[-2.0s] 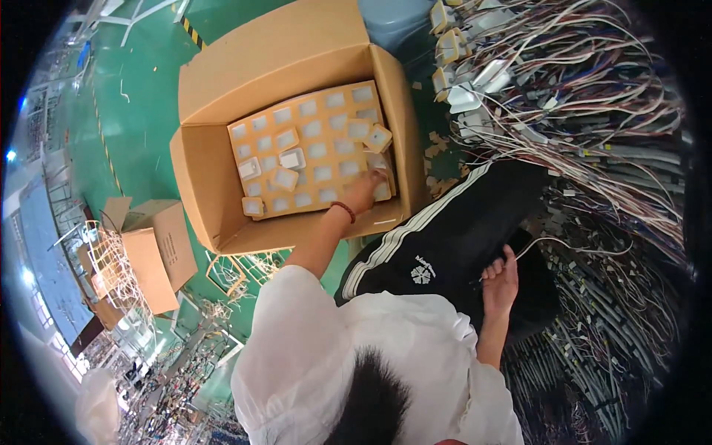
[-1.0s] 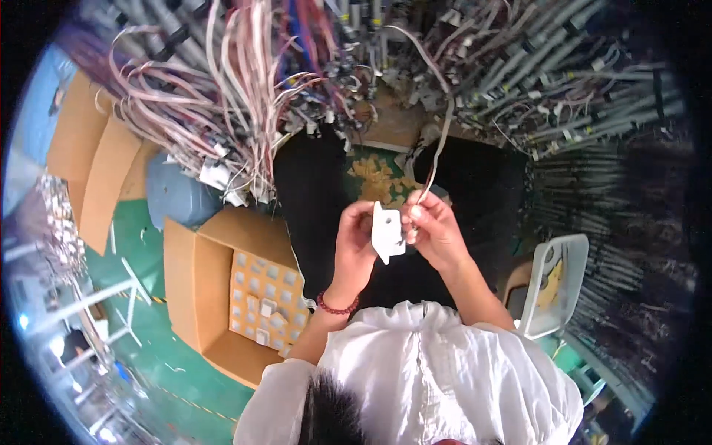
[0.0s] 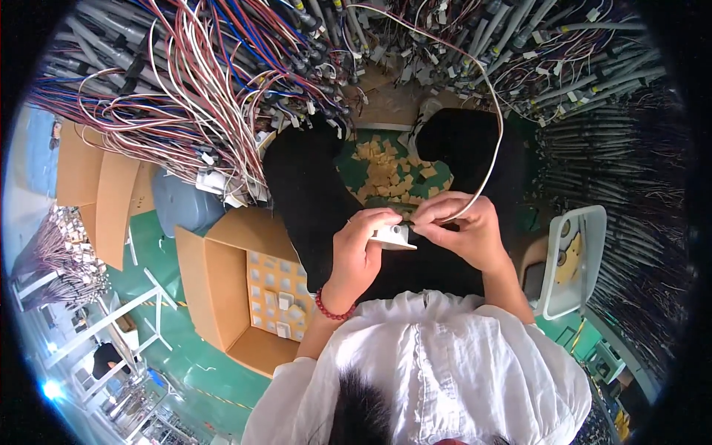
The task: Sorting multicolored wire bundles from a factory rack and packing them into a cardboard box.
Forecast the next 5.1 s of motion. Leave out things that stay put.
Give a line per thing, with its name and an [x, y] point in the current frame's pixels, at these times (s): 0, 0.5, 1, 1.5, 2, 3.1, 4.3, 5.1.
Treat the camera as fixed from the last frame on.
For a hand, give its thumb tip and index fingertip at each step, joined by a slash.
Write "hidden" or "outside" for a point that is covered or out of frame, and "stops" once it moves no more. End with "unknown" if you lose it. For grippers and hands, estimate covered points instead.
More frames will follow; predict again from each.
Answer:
white plastic housing with yellow rim: [393, 236] [404, 238] [394, 234] [390, 229] [375, 205] [349, 201] [370, 193] [417, 171]
red and white wire lead: [498, 122] [499, 123] [468, 114] [457, 124] [432, 107] [388, 103] [433, 100] [440, 103]
left hand: [375, 236]/[393, 217] [386, 233]/[402, 220] [389, 232]/[373, 216] [397, 219]/[407, 208] [386, 206]/[388, 202] [357, 199]/[353, 192] [372, 207]/[371, 199] [388, 230]/[396, 223]
right hand: [424, 229]/[422, 222] [428, 233]/[430, 223] [417, 213]/[414, 209] [416, 214]/[413, 215] [513, 266]/[523, 259] [503, 290]/[534, 289] [394, 228]/[388, 208] [404, 208]/[396, 208]

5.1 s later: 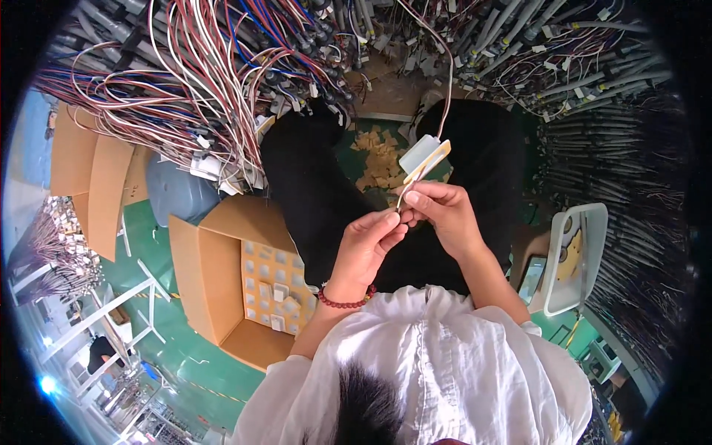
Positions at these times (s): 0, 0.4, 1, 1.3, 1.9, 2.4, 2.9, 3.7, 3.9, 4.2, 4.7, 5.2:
white plastic housing with yellow rim: [424, 158] [422, 157] [417, 160] [434, 164] [437, 161] [441, 160] [441, 162] [402, 163] [405, 161] [425, 155] [439, 157] [442, 143]
red and white wire lead: [449, 89] [446, 90] [429, 88] [451, 92] [451, 93] [463, 92] [462, 89] [412, 94] [415, 92] [433, 83] [432, 90] [430, 83]
left hand: [392, 219]/[401, 212] [389, 216]/[393, 211] [399, 225]/[404, 220] [387, 212]/[407, 199] [363, 207]/[415, 189] [361, 207]/[418, 193] [387, 219]/[417, 195] [357, 253]/[378, 221] [361, 257]/[378, 222] [370, 255]/[378, 215] [386, 213]/[381, 205] [405, 197]/[408, 201]
right hand: [410, 196]/[401, 195] [414, 197]/[408, 198] [414, 201]/[408, 200] [417, 205]/[414, 212] [402, 222]/[403, 217] [403, 219]/[405, 213] [400, 222]/[405, 216] [400, 216]/[389, 209] [402, 218]/[393, 211] [405, 218]/[407, 213] [402, 222]/[409, 212] [574, 264]/[575, 257]

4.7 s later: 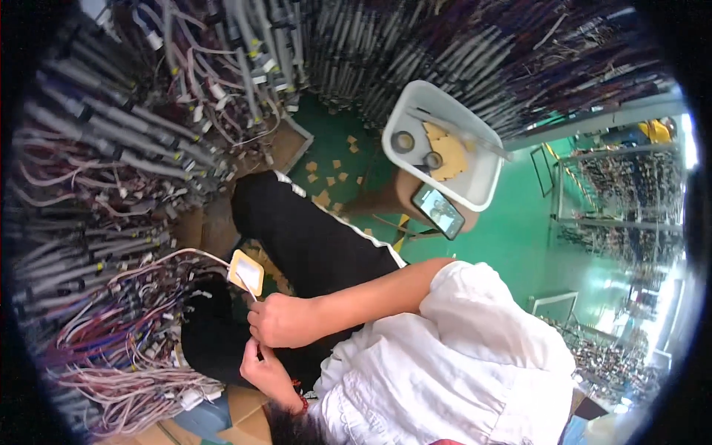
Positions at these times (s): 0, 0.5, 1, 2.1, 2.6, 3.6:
white plastic housing with yellow rim: [246, 273] [239, 259] [236, 269] [223, 304] [226, 288] [221, 290]
red and white wire lead: [191, 250] [188, 246] [184, 256] [175, 268] stops
small grey foam pad with tan backing: hidden hidden hidden [263, 332] [267, 322] [272, 282]
left hand: [264, 338]/[259, 335] [260, 319]/[268, 315] [258, 323]/[266, 317] [255, 339]/[257, 328] [260, 333]/[262, 322] [261, 328]/[265, 320]
right hand: [271, 338]/[267, 329] [456, 145]/[450, 140] [439, 152]/[434, 144] [277, 331]/[266, 323] [274, 322]/[275, 320] [274, 269]/[273, 272]

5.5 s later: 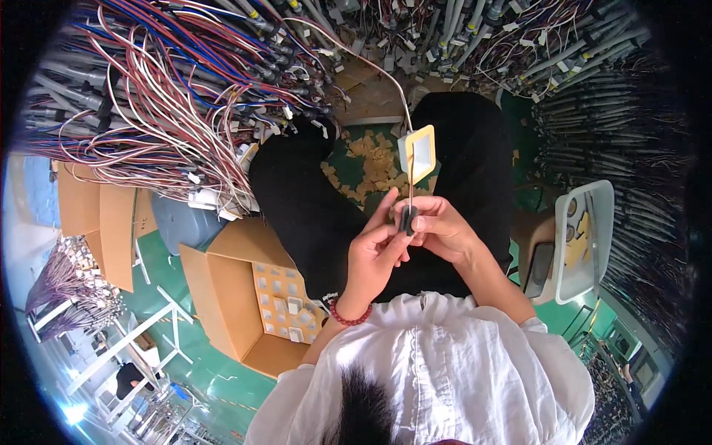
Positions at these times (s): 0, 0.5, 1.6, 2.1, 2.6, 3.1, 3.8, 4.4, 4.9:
white plastic housing with yellow rim: [417, 154] [429, 154] [397, 235] [404, 253] [410, 258] [421, 249] [403, 208] [407, 221] [394, 223]
red and white wire lead: [396, 85] [402, 83] [430, 99] [453, 101] [487, 107] [473, 91] [434, 86] [452, 110] [423, 122]
small grey foam pad with tan backing: [408, 219] [411, 224] hidden [404, 235] [413, 228] [420, 221] [395, 196] hidden hidden
left hand: [406, 233]/[410, 237] [409, 240]/[406, 235] [393, 237]/[371, 178] [406, 256]/[366, 191] [414, 250]/[388, 194] [420, 245]/[395, 194] [381, 195]/[396, 178] [420, 229]/[391, 167] [399, 221]/[390, 172]
right hand: [416, 221]/[397, 210] [411, 221]/[409, 222] [435, 215]/[432, 194] [407, 229]/[401, 223] [414, 230]/[413, 220] [435, 207]/[414, 194] [414, 238]/[432, 231] [420, 214]/[415, 213] [412, 218]/[421, 217]

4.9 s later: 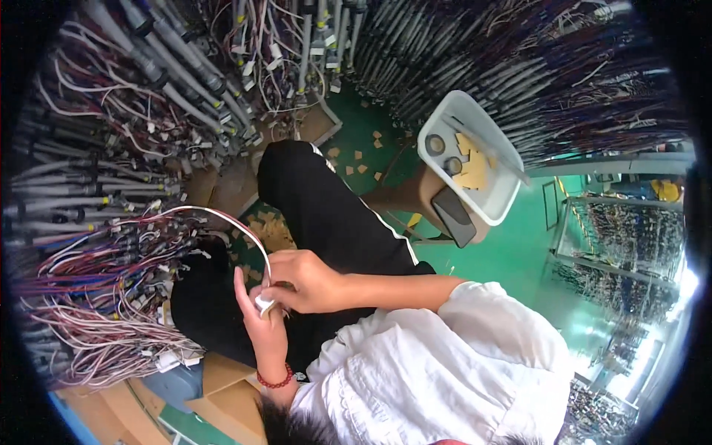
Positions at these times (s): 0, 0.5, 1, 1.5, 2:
white plastic housing with yellow rim: [265, 304] [279, 311] [287, 295] [294, 293] [274, 324]
red and white wire lead: [228, 218] [233, 201] [231, 198] [232, 189] [207, 215]
grey tape roll: [453, 166] [453, 166] [453, 165] [321, 281] [307, 317]
left hand: [273, 296]/[239, 268] [277, 309]/[260, 265] [265, 292]/[267, 275] [315, 295]/[298, 279] [272, 322]/[263, 307]
right hand: [269, 294]/[275, 288] [287, 263]/[280, 253] [455, 178]/[453, 158] [334, 305]/[304, 264] [320, 338]/[283, 308]

